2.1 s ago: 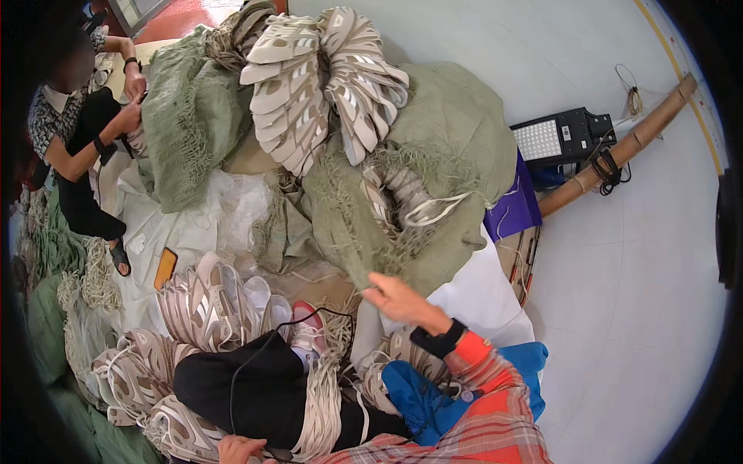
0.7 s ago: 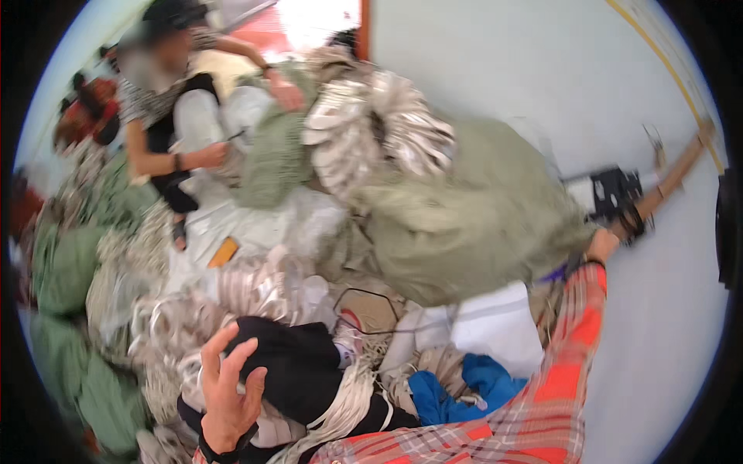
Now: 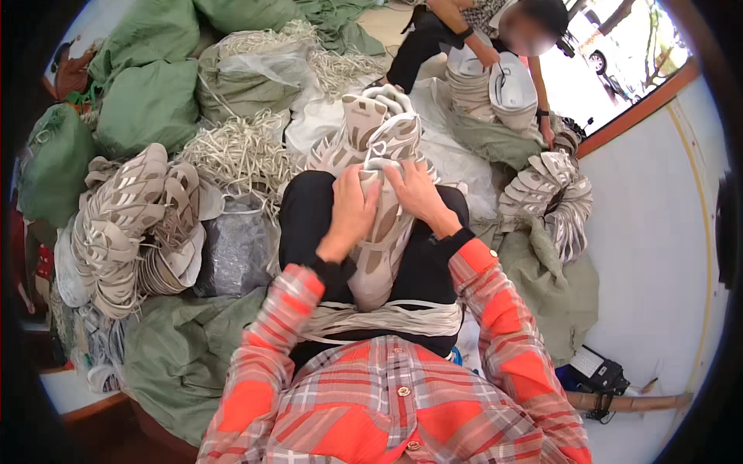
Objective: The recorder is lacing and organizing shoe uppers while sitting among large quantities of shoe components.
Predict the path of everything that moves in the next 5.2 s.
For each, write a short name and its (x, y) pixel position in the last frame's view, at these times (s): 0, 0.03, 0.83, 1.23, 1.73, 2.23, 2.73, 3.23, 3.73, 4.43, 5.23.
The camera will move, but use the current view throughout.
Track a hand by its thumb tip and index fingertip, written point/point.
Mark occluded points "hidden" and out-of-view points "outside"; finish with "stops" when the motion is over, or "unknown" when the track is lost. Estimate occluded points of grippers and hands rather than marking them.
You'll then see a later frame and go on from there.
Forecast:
beige shoe upper: (381, 238) (383, 239) (377, 246) (386, 252) (384, 245) (389, 255) (384, 243) (386, 230) stops
cream flat shoelace: hidden hidden hidden hidden hidden hidden hidden hidden (408, 269) (381, 253) (395, 252)
left hand: (377, 185)/(362, 165) (383, 194)/(364, 171) (352, 226)/(349, 224) (360, 237)/(356, 224) (374, 226)/(369, 197) (402, 231)/(393, 202) (370, 231)/(360, 222) (365, 270)/(363, 269) (335, 270)/(350, 300) (361, 230)/(378, 217) (148, 215)/(147, 222)
right hand: (388, 173)/(404, 173) (391, 179)/(403, 174) (366, 208)/(369, 187) (371, 199)/(375, 186) (407, 231)/(407, 217) (415, 226)/(406, 218) (396, 239)/(404, 236) (413, 312)/(413, 306) (459, 269)/(453, 273) (399, 269)/(408, 273) (504, 272)/(504, 271)

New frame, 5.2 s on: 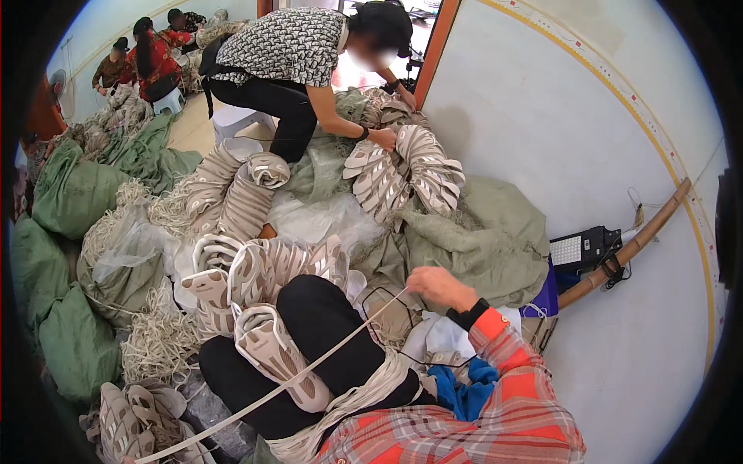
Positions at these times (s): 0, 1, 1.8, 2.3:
cream flat shoelace: (290, 380) (312, 393) stops
left hand: outside (295, 389)/(284, 379) (293, 393)/(283, 378) (286, 381)/(278, 369)
right hand: (410, 292)/(409, 289) (309, 371)/(306, 368) (311, 379)/(304, 372) (307, 371)/(299, 369)

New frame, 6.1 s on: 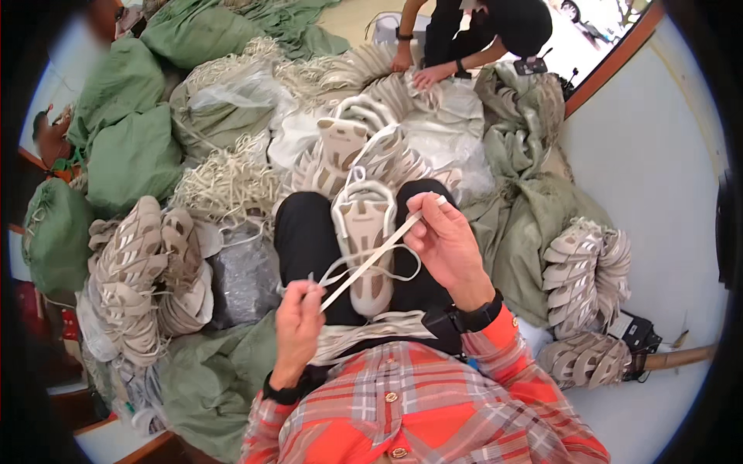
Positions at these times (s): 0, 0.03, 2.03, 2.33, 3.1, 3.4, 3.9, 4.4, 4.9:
beige shoe upper: (367, 247) (367, 247) (367, 247) (379, 239) (373, 251) (373, 251) (364, 247) (363, 241) (361, 238)
cream flat shoelace: (369, 262) (372, 258) (383, 230) (383, 264) (395, 343) (373, 271) (378, 272) (369, 271) (371, 275)
left hand: (316, 291)/(321, 294) (309, 292)/(315, 296) (324, 307)/(324, 300) (367, 281)/(369, 270) (145, 306)/(149, 310) (182, 304)/(179, 312) (369, 268)/(377, 265) (362, 277)/(373, 263) (365, 265)/(368, 265)
right hand: (422, 201)/(403, 208) (434, 191)/(413, 195) (616, 423)/(610, 421) (352, 394)/(353, 375) unknown

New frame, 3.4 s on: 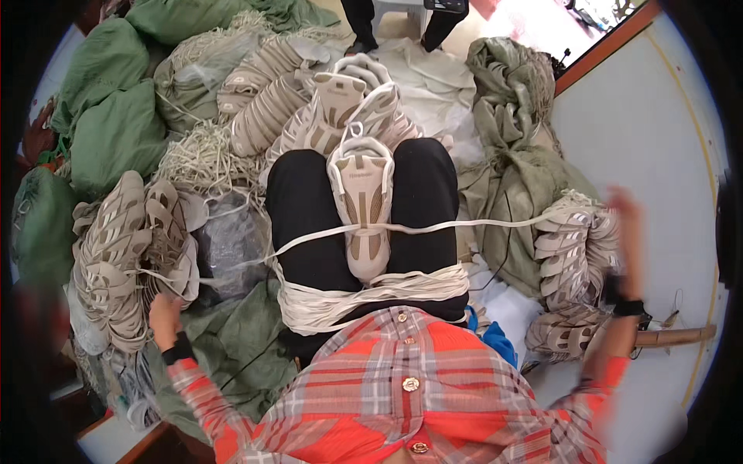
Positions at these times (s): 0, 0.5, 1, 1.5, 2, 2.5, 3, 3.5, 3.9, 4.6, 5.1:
beige shoe upper: (365, 211) (355, 209) (354, 203) (351, 200) (351, 200) (357, 207) stops
cream flat shoelace: (367, 226) (369, 235) (360, 235) (362, 238) (361, 240) (357, 227) (351, 226) (348, 221) (338, 231) (330, 254) (359, 236)
left hand: (169, 284)/(165, 293) (360, 230)/(368, 227) (353, 240)/(365, 226) (357, 227)/(359, 229) (359, 230)/(357, 226) (315, 169)/(311, 166) unknown
right hand: (621, 201)/(610, 191) (386, 237)/(388, 236) (369, 232)/(372, 237) (370, 240)/(371, 240) (369, 243)/(369, 242) (374, 240)/(384, 239) (402, 255)/(402, 250) (346, 147)/(344, 164) (376, 171)/(370, 162) (432, 211)/(445, 213) (365, 223)/(361, 224)

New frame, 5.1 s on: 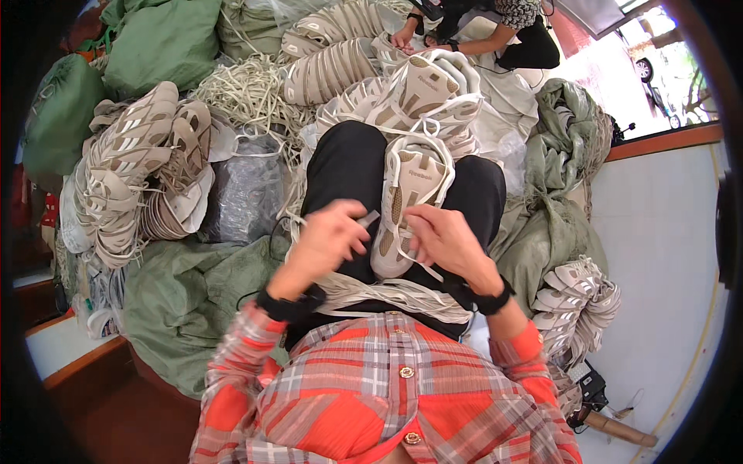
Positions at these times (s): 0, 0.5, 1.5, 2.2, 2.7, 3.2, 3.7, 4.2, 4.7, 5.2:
cream flat shoelace: (402, 234) (387, 225) (396, 242) (413, 206) (405, 220) (409, 220) (398, 220) (414, 234) (411, 232) (401, 216)
left hand: (350, 217)/(357, 218) (377, 225)/(372, 226) (383, 228)/(376, 232) (399, 230)/(385, 231) (346, 240)/(345, 246) (407, 190)/(403, 180) (227, 157)/(241, 165) (415, 215)/(417, 212) (413, 219)/(412, 216) (370, 195)/(363, 194)
right hand: (414, 224)/(407, 222) (400, 225)/(392, 216) (403, 219)/(400, 224) (508, 145)/(497, 148) (677, 253)/(677, 253) (619, 262)/(622, 253) (429, 234)/(429, 234) (426, 234)/(429, 233) (420, 236)/(422, 233) (414, 242)/(419, 241)

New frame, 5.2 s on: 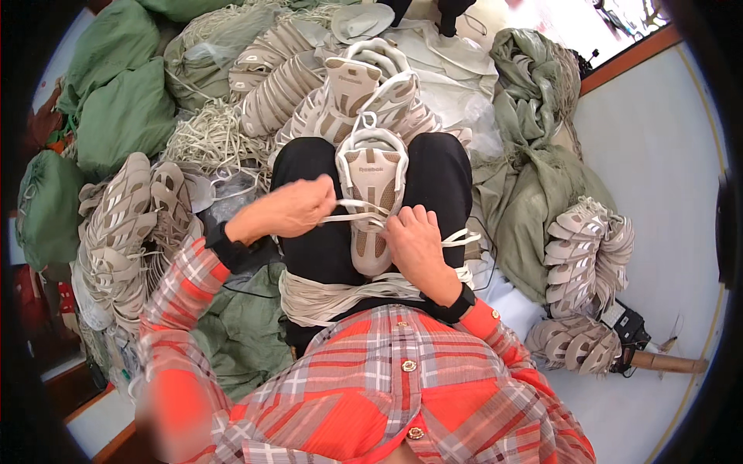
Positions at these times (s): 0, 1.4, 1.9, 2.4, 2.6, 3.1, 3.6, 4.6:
beige shoe upper: (373, 201) (361, 199) (361, 199) (361, 199) (361, 199) (361, 198) (343, 193) (352, 195)
cream flat shoelace: (367, 213) (374, 217) (365, 218) (366, 214) (341, 220) (340, 213) (344, 211) (355, 215)
left hand: (329, 203)/(323, 204) (321, 209)/(323, 215) (59, 226)/(59, 226) (107, 162)/(114, 158) (279, 191)/(290, 193) (328, 213)/(332, 201) (335, 214)/(335, 208) (337, 207)/(335, 207)
right hand: (389, 235)/(394, 232) (425, 224)/(435, 227) (412, 265)/(415, 257) (332, 246)/(332, 244) (343, 221)/(347, 223) (350, 195)/(359, 205) (355, 197)/(354, 214) (368, 201)/(366, 200)

